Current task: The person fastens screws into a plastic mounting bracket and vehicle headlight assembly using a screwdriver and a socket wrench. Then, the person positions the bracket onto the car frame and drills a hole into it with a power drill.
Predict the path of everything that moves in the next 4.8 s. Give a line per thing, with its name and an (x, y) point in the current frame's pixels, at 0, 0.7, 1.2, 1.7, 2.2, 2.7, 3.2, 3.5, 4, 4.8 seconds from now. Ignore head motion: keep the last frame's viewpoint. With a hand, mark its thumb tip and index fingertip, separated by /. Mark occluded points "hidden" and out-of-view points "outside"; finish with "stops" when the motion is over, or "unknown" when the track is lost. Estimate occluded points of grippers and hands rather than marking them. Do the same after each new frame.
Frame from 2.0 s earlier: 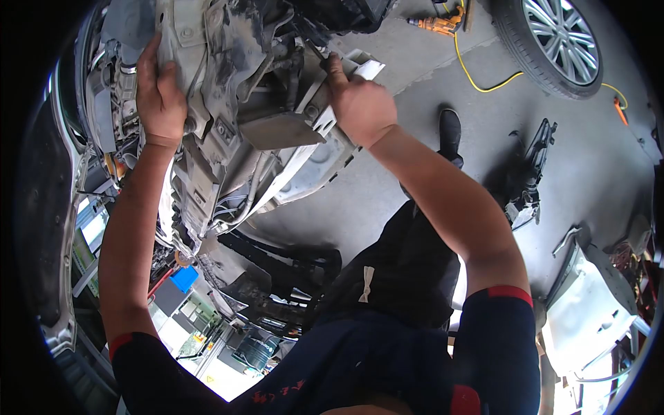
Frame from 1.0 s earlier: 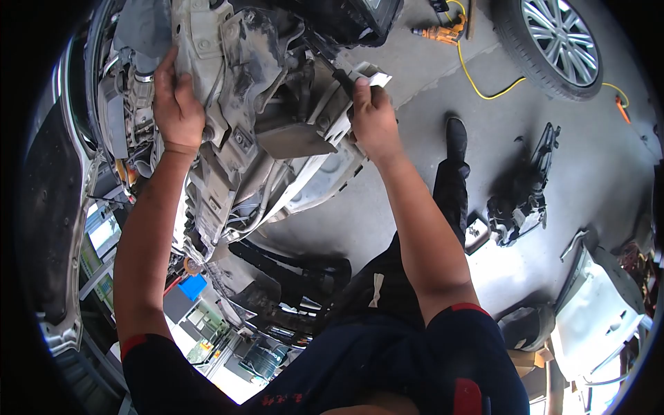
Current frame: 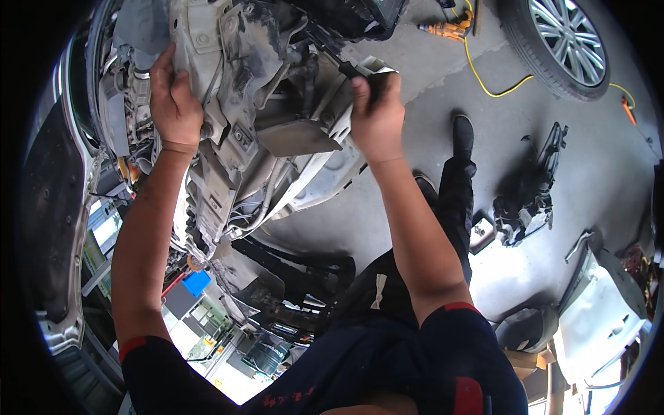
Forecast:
black-handled screwdriver: (350, 72) (343, 74) (348, 74) (344, 76) (340, 84) (340, 95) (346, 82) stops
right hand: (358, 79)/(370, 85) (347, 85)/(364, 89) (360, 82)/(369, 83) (355, 83)/(362, 85) (350, 92)/(357, 95) (348, 101)/(357, 103) (357, 90)/(365, 95) (359, 88)/(366, 91) (360, 85)/(364, 91) (364, 84)/(374, 93)

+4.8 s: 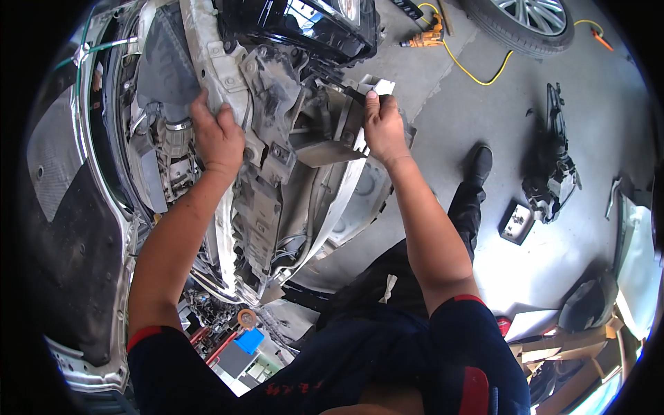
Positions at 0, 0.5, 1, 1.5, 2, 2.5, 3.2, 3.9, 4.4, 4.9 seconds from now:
right hand: (367, 94)/(378, 101) (355, 103)/(369, 99) (366, 94)/(377, 97) (352, 104)/(367, 100) (359, 104)/(368, 102) (358, 105)/(370, 103) (358, 103)/(366, 106) (373, 99)/(364, 107) (370, 96)/(360, 104) (369, 95)/(362, 112)

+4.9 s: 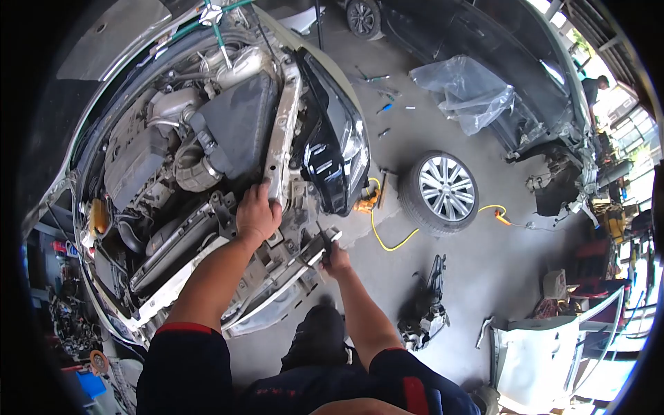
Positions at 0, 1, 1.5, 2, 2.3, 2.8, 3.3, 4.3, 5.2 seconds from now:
black-handled screwdriver: (326, 240) (327, 235) (328, 235) (328, 237) (327, 235) (324, 217) hidden hidden hidden
right hand: (335, 238)/(325, 244) (333, 238)/(334, 239) (328, 239)/(333, 238) (334, 235)/(328, 239) (325, 236)/(329, 231) (322, 228)/(325, 222) (302, 220)/(310, 211) (294, 201)/(301, 189) (309, 193)/(303, 189)

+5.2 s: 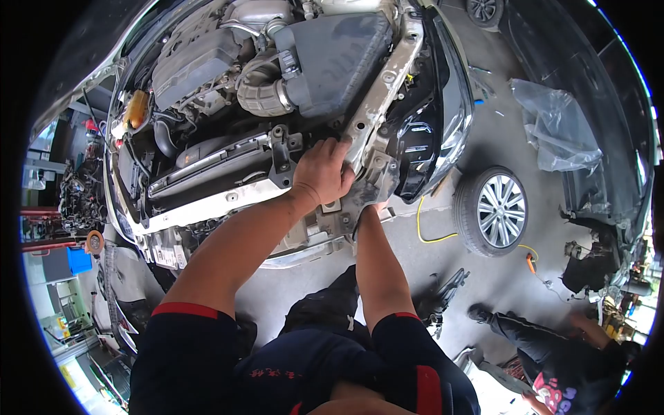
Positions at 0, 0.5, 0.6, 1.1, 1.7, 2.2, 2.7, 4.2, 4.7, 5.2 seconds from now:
black-handled screwdriver: hidden hidden hidden hidden hidden hidden hidden (411, 229) (450, 212) (448, 142)
left hand: (345, 166)/(347, 141) (346, 166)/(348, 142) (346, 166)/(348, 143) (346, 166)/(348, 142) (346, 166)/(348, 141) (346, 166)/(349, 142) (347, 166)/(349, 141) (351, 165)/(353, 141) (439, 185)/(442, 185) (455, 174)/(454, 177)
right hand: (384, 166)/(377, 156) (382, 165)/(372, 154) (383, 165)/(372, 154) (384, 168)/(376, 154) (384, 168)/(371, 159) (385, 169)/(371, 161) (385, 169)/(371, 161) (414, 213)/(404, 221) (439, 192)/(433, 203) (442, 103)/(433, 118)

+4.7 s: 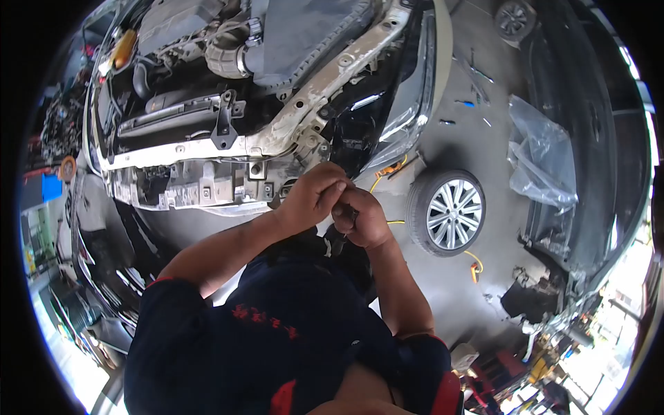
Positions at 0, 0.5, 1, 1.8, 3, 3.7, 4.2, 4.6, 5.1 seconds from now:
black-handled screwdriver: (348, 210) (371, 141) (364, 115) (293, 88) (302, 96) (311, 106) (307, 116) (314, 107) (310, 116)
left hand: (339, 182)/(347, 182) (368, 174)/(370, 176) (349, 110)/(370, 115) (315, 133)/(316, 119) (315, 133)/(317, 121) (320, 132)/(316, 119) (325, 127)/(318, 116) stops
right hand: (345, 187)/(335, 196) (377, 100)/(357, 115) (378, 119)/(366, 105) (286, 73)/(287, 70) (277, 70)/(270, 78) (307, 94)/(299, 90) (306, 117)/(296, 109) (304, 95)/(286, 85) (303, 113)/(299, 100)

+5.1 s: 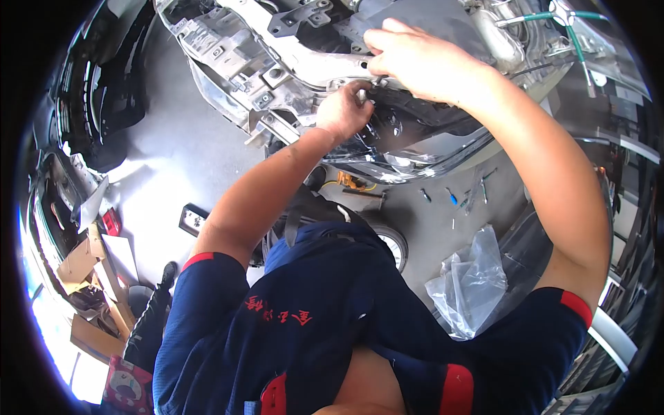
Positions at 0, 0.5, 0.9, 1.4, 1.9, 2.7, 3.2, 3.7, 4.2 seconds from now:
black-handled screwdriver: (378, 78) (391, 78) (372, 72) (386, 73) (390, 73) (387, 82) (391, 83) (394, 84) (398, 84)
left hand: (368, 103)/(368, 90) (373, 99)/(367, 87) (372, 96)/(364, 88) (374, 97)/(364, 88) (376, 96)/(364, 88) (380, 96)/(364, 89) (382, 96)/(366, 91) (379, 95)/(360, 92) (372, 91)/(360, 86)
right hand: (378, 69)/(384, 59) (400, 73)/(403, 62) (377, 78)/(378, 60) (391, 72)/(398, 64) (390, 61)/(398, 59) (381, 65)/(392, 62) (382, 62)/(392, 60) (384, 73)/(392, 70) (380, 80)/(382, 70)

